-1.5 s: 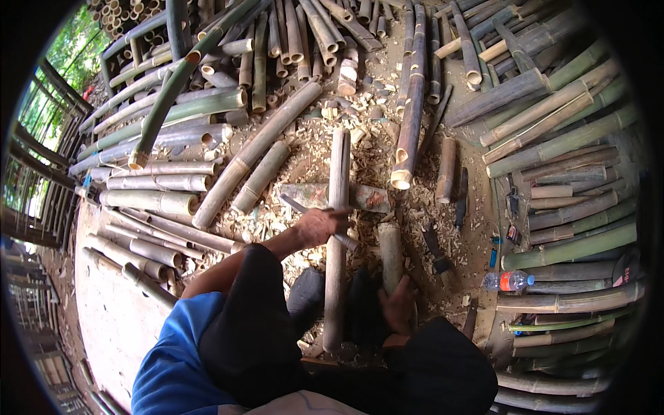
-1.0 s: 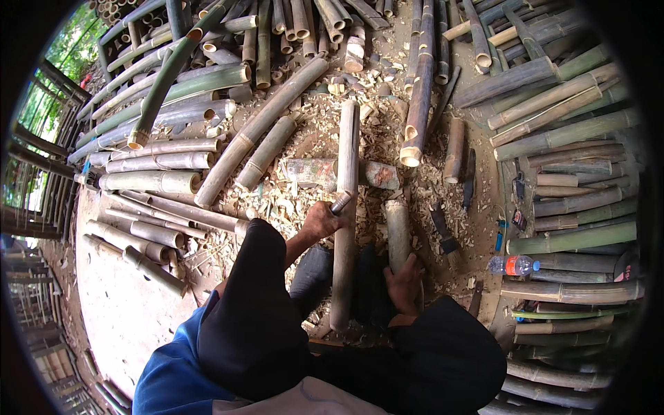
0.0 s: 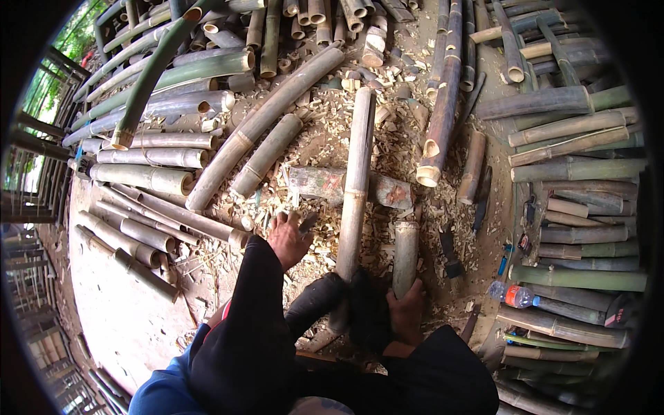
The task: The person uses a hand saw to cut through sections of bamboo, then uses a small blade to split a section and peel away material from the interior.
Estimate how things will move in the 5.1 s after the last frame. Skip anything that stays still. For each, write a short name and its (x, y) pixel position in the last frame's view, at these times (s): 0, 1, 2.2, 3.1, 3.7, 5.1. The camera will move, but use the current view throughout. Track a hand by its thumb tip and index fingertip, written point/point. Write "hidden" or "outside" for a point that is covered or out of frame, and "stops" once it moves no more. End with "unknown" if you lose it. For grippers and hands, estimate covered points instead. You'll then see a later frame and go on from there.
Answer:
long pale slotted bamboo tube: (354, 210) (354, 210) (354, 210) (360, 218) (356, 221) (363, 223)
short thick bamboo mallet: (405, 268) (414, 285) stops
long thin bamboo strip: hidden hidden (360, 176) (364, 190) (363, 189) (380, 209)
left hand: (310, 232)/(295, 215) (355, 187)/(343, 193) (370, 133)/(364, 140) (369, 178)/(360, 189) (364, 188)/(361, 197) (371, 241)/(372, 251)
right hand: (391, 291)/(415, 280) (386, 128)/(393, 142) (377, 98)/(373, 109) (389, 94)/(385, 96) (362, 147)/(362, 156) (373, 212)/(369, 235)

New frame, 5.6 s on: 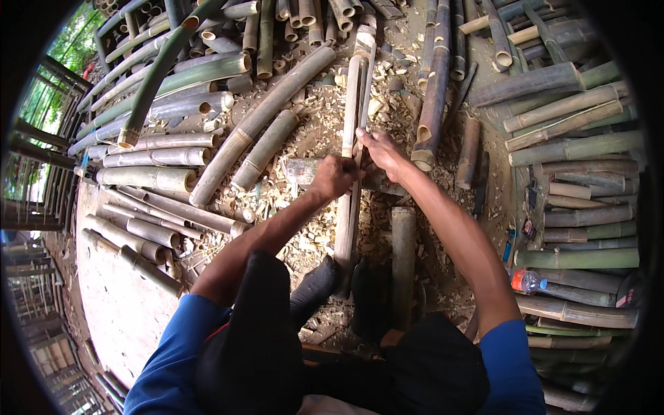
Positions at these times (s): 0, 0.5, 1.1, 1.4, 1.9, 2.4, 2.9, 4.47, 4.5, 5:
long pale slotted bamboo tube: (351, 178) (347, 210) stops
metal chisel: (297, 224) (297, 224) (297, 224) (297, 224) (297, 224) (297, 224) (297, 224) (365, 140) (373, 137) (386, 142)
short thick bamboo mallet: (404, 265) (404, 265) (404, 265) (404, 265) (404, 265) (404, 265) (404, 265) (431, 227) (434, 221) (442, 214)
long thin bamboo strip: (359, 156) (360, 159) (365, 156) (370, 152) (449, 142) (242, 113) hidden hidden hidden hidden
left hand: (361, 173)/(359, 177) (357, 205)/(350, 213) (360, 209)/(357, 219) (351, 213)/(358, 226) (399, 221)/(395, 257) (266, 136)/(285, 146) (251, 120)/(255, 121) (382, 136)/(377, 126) (393, 138)/(388, 127) (403, 140)/(403, 135)
right hand: (355, 127)/(364, 138) (360, 134)/(359, 153) (355, 170)/(357, 192) (357, 178)/(358, 194) (428, 153)/(419, 172) (369, 244)/(371, 242) (378, 260)/(377, 256) (425, 261)/(441, 231) (433, 255)/(449, 221) (433, 244)/(450, 208)

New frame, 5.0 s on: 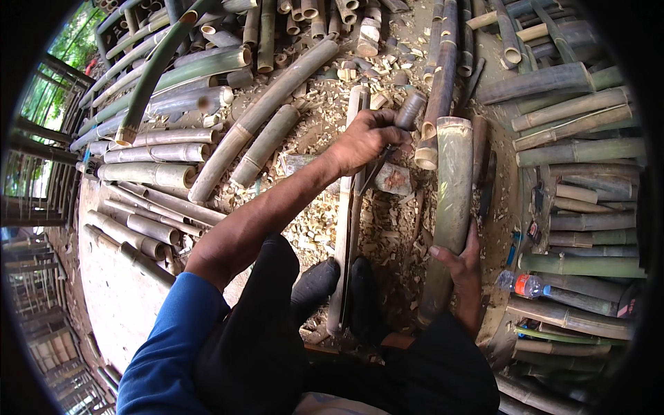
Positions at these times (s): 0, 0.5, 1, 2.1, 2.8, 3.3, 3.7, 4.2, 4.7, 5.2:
metal chisel: (392, 140) (394, 156) (392, 153) (305, 157) (337, 181) (277, 205) (276, 215) (275, 228) stops
short thick bamboo mallet: (448, 218) (455, 214) (486, 155) (473, 157) (328, 148) (424, 255) (408, 260) stops
curved knife with wooden handle: (457, 241) (457, 241) (457, 241) (457, 241) (457, 241) (457, 241) (459, 244) (412, 242) (371, 243) (371, 207)
left hand: (410, 138)/(411, 133) (419, 169)/(409, 174) (414, 168)/(404, 170) (346, 143)/(344, 147) (370, 180)/(373, 176) (286, 205)/(278, 197) (324, 220)/(312, 205) (361, 220)/(350, 215) stops
right hand: (437, 248)/(457, 210) (446, 245)/(465, 205) (471, 189)/(514, 141) (473, 194)/(509, 136) (396, 231)/(409, 142) (402, 289)/(436, 263) (454, 259)/(469, 247) (421, 242)/(409, 233) (382, 238)/(369, 230) (379, 198)/(369, 192)

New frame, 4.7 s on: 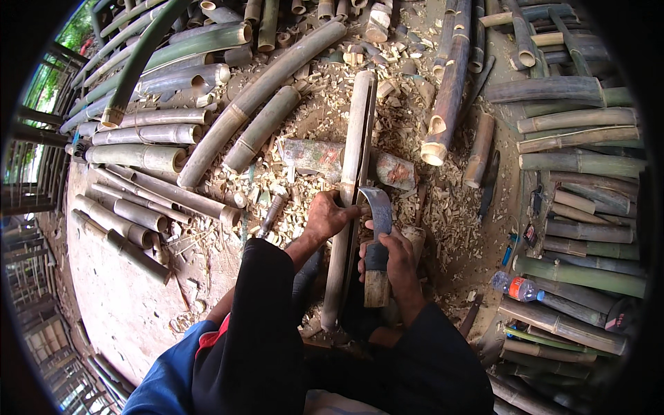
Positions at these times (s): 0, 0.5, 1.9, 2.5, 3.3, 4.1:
curved knife with wooden handle: (378, 244) (376, 203) (374, 201) (389, 122) (412, 227) (376, 234)
left hand: (361, 211)/(349, 205) (361, 210)/(351, 206) (356, 209)/(345, 207) (360, 214)/(346, 207) (376, 192)/(355, 190) (357, 210)/(351, 196)
right hand: (384, 234)/(369, 223) (383, 191)/(371, 183) (380, 188)/(366, 179) (392, 103)/(380, 106) (412, 221)/(410, 199) (370, 240)/(375, 215)

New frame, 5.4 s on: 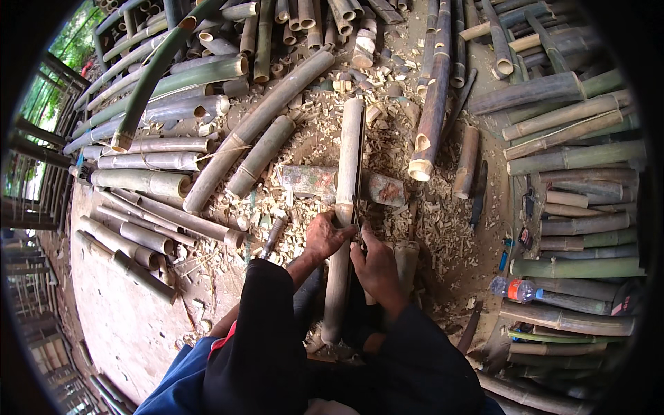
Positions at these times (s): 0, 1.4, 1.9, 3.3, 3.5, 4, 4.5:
curved knife with wooden handle: (363, 249) (370, 158) (369, 246) (364, 240) (365, 221) (369, 174) (370, 186)
right hand: (355, 244)/(364, 224) (364, 143)/(365, 143) (367, 241)/(365, 247) (362, 231)/(361, 234) (364, 209)/(363, 207) (369, 159)/(368, 160) (368, 172)/(375, 170)

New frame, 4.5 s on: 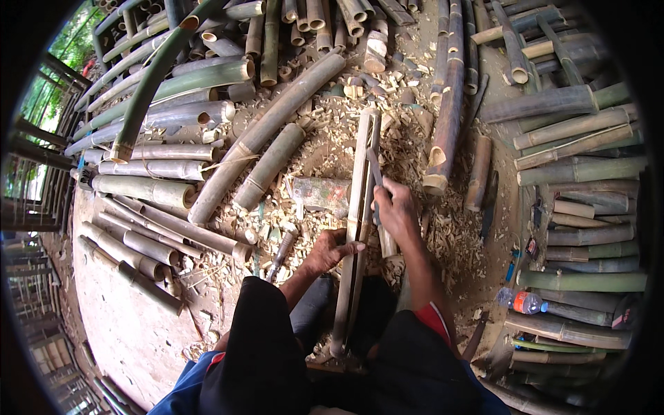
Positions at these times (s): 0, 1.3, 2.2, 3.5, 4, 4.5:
long pale slotted bamboo tube: (358, 230) (353, 231) (353, 232) (383, 123) (357, 184) (352, 210)
curved knife with wooden handle: (380, 199) (378, 262) (383, 257) (454, 257) (449, 278) (397, 284)
left hand: (366, 247)/(357, 243) (365, 247)/(342, 234) (367, 249)/(340, 235) (432, 126)/(414, 96) (350, 192)/(369, 196) (346, 261)/(330, 234)
right hand: (379, 186)/(385, 181) (376, 252)/(371, 247) (383, 242)/(376, 237) (464, 242)/(455, 234) (457, 265)/(448, 255) (395, 276)/(390, 258)

